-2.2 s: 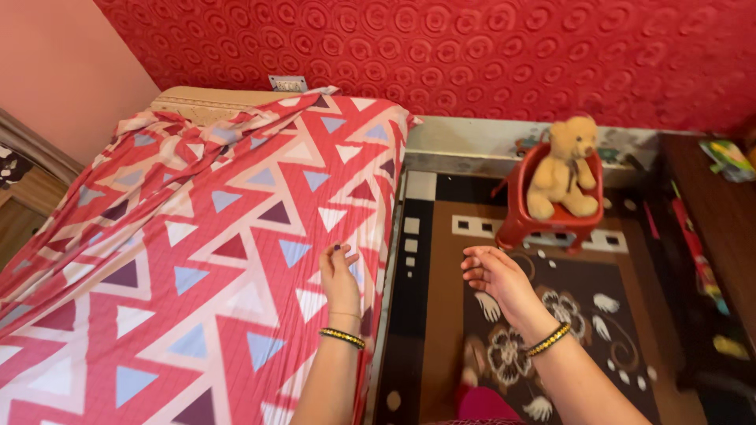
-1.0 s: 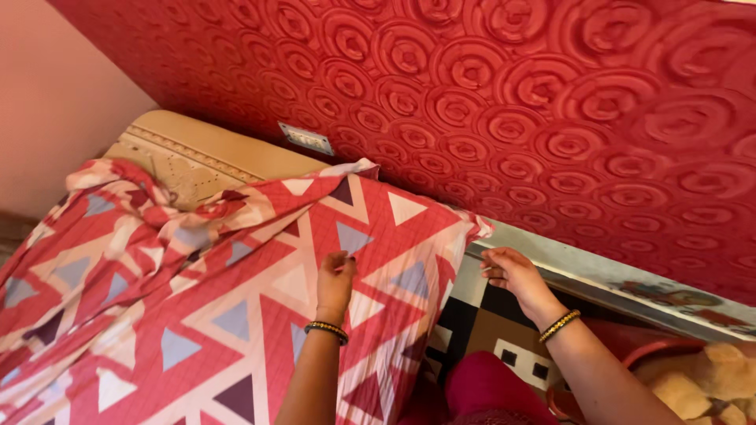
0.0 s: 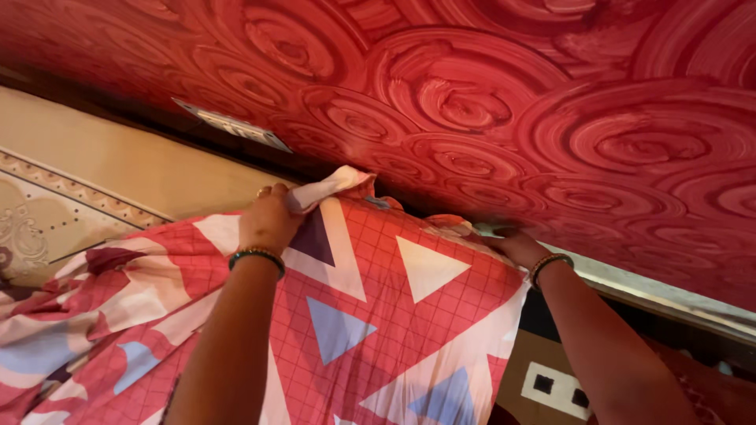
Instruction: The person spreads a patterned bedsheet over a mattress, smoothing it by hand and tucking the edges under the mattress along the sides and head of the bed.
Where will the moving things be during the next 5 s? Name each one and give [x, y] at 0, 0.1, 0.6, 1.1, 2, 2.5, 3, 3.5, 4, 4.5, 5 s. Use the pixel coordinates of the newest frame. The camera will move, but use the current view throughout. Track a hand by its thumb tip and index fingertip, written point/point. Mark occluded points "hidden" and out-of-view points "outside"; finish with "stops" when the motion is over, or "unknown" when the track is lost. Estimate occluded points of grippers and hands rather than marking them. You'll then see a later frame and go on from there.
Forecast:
pink bedsheet with triangle pattern: [307, 319] [313, 315] [315, 309] [320, 303] [321, 300] [311, 316] [298, 342] [310, 346] [311, 362] [309, 378] outside
left hand: [305, 214]/[287, 187] [301, 202]/[290, 185] [311, 184]/[290, 177] [288, 175]/[282, 176] [276, 146]/[267, 139] [287, 181]/[271, 160] [336, 245]/[338, 222] [363, 233]/[330, 236] [338, 232]/[319, 223] [330, 232]/[313, 223] [363, 412]/[330, 385]
right hand: [486, 238]/[492, 234] [491, 238]/[496, 238] [508, 250]/[529, 224] [539, 239]/[551, 236] [543, 255]/[554, 258] [525, 252]/[537, 252] [455, 288]/[452, 256] [464, 302]/[467, 287] [520, 368]/[515, 280] [598, 324]/[600, 304] outside/[277, 397]

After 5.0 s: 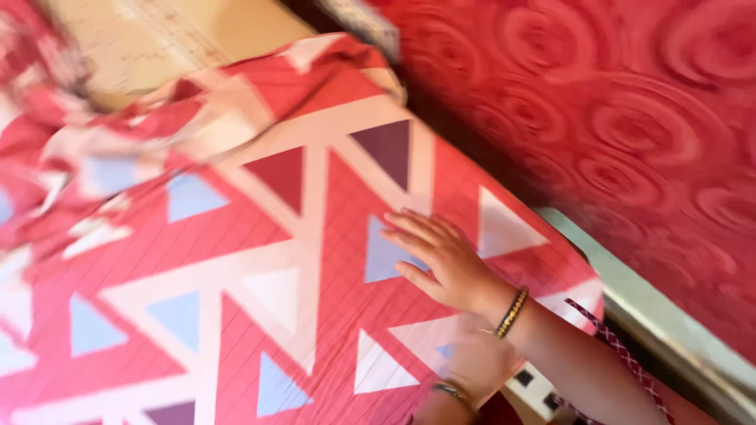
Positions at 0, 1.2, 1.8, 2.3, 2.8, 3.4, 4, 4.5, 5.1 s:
pink bedsheet with triangle pattern: [272, 248] outside outside outside outside outside [65, 294] [45, 292] [81, 274]
left hand: [429, 285]/[407, 253] [181, 343]/[146, 365] [69, 283]/outside [75, 279]/[24, 299] [84, 288]/[30, 304] [91, 288]/[17, 309] [46, 272]/outside outside outside
right hand: [398, 264]/[386, 228] [93, 333]/[38, 328] [129, 247]/[141, 231] [144, 261]/[162, 243] [92, 232]/[104, 232] [147, 225]/[150, 210] [114, 157]/[88, 121] [45, 99]/[70, 121] [79, 77]/[87, 66]

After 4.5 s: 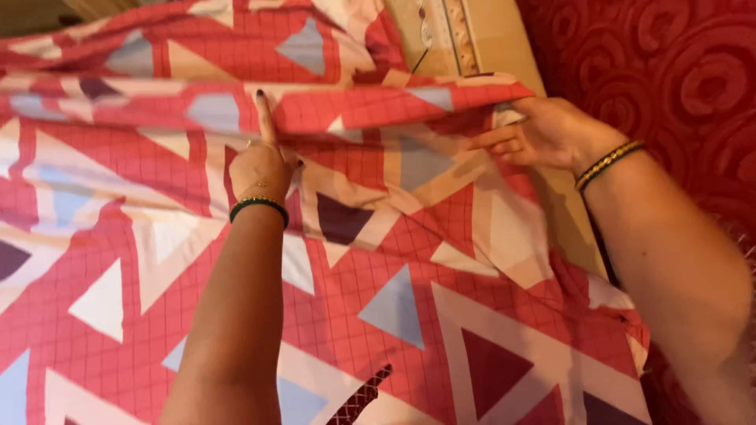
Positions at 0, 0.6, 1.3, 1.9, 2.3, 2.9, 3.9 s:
pink bedsheet with triangle pattern: [319, 230] [322, 221] [328, 228] [314, 250] [350, 247] [433, 250] [455, 237]
left hand: [283, 146]/[253, 94] [304, 99]/[280, 83] [323, 100]/[284, 66] [472, 214]/[460, 179] [484, 224]/[468, 196] [551, 240]/[557, 214] [636, 19]/[628, 28]
right hand: [507, 99]/[485, 122] [502, 90]/[501, 82] [498, 106]/[511, 76] [494, 198]/[522, 154] [519, 229]/[549, 178] [664, 296]/[693, 277] [639, 209]/[651, 202]

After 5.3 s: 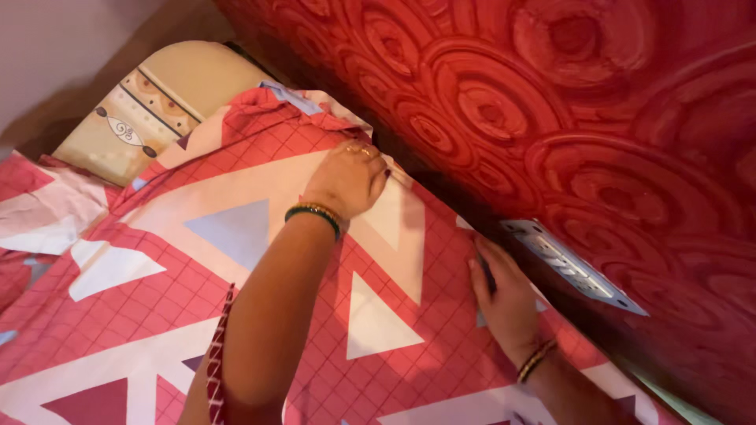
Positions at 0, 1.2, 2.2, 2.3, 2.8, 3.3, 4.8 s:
pink bedsheet with triangle pattern: [313, 289] [347, 269] [347, 269] [348, 268] [351, 289] [335, 299] [74, 406]
left hand: [382, 176]/[380, 164] [387, 121]/[375, 110] [419, 161]/[389, 155] [401, 158]/[388, 153] [379, 149]/[367, 137] [368, 127]/[358, 118] [191, 239]/[107, 280]
right hand: [470, 263]/[474, 238] [505, 263]/[513, 259] [490, 310]/[493, 289] [486, 317]/[490, 287] [496, 325]/[488, 298] [563, 345]/[563, 357] [216, 234]/[205, 173]

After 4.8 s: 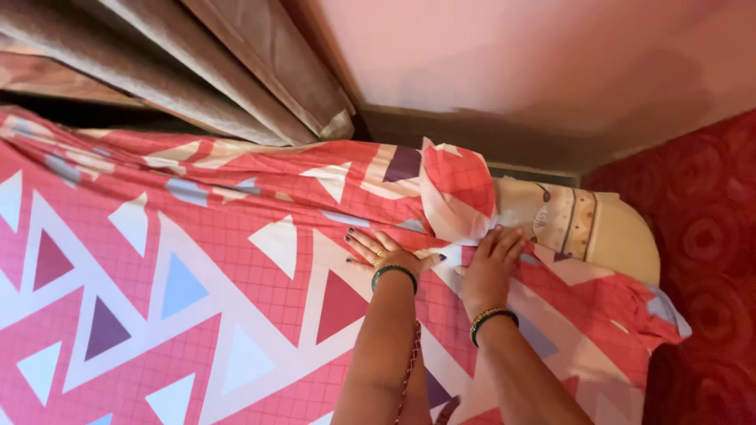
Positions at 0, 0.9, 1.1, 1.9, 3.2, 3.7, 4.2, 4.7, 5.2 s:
pink bedsheet with triangle pattern: [295, 289] [304, 284] [301, 285] [338, 258] [347, 289] [350, 285] [353, 297] [359, 290] [364, 299]
left hand: [445, 257]/[369, 227] [431, 262]/[369, 240] [433, 266]/[367, 244] [343, 204]/[291, 173] [346, 179]/[347, 153] [354, 153]/[353, 144] [373, 181]/[364, 170] [383, 181]/[371, 165] [384, 184]/[369, 177]
right hand: [457, 266]/[498, 227] [433, 231]/[487, 202] [440, 218]/[463, 203] [546, 10]/[562, 12] [576, 207]/[582, 187] [637, 184]/[651, 172] [577, 209]/[554, 211] [607, 199]/[600, 180] [578, 208]/[581, 202]

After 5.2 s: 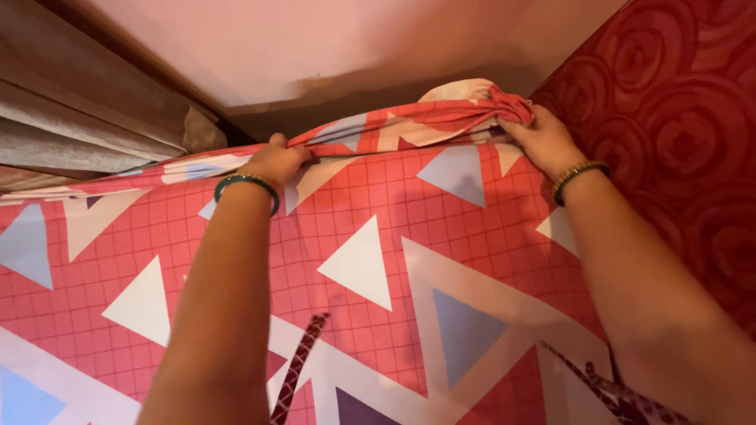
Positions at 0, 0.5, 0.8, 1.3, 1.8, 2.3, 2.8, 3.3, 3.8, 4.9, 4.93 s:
pink bedsheet with triangle pattern: [331, 277] [329, 276] [328, 283] [321, 274] [335, 258] [325, 241] [322, 239] [316, 236] [320, 232] [312, 250] [307, 252]
left hand: [312, 155]/[295, 154] [310, 169]/[306, 165] [284, 185]/[286, 181] [314, 166]/[313, 168] [301, 132]/[296, 140] [317, 137]/[290, 105] [387, 222]/[358, 180] [387, 220]/[356, 179] [389, 218]/[356, 177] [382, 219]/[348, 178] [382, 221]/[348, 179]
right hand: [504, 123]/[505, 116] [515, 122]/[504, 138] [520, 151]/[520, 168] [533, 189]/[527, 191] [594, 210]/[577, 208] [541, 178]/[528, 178] [506, 148]/[513, 148] [467, 195]/[483, 154] [488, 157]/[474, 160] [485, 209]/[485, 210] [480, 209]/[487, 209]

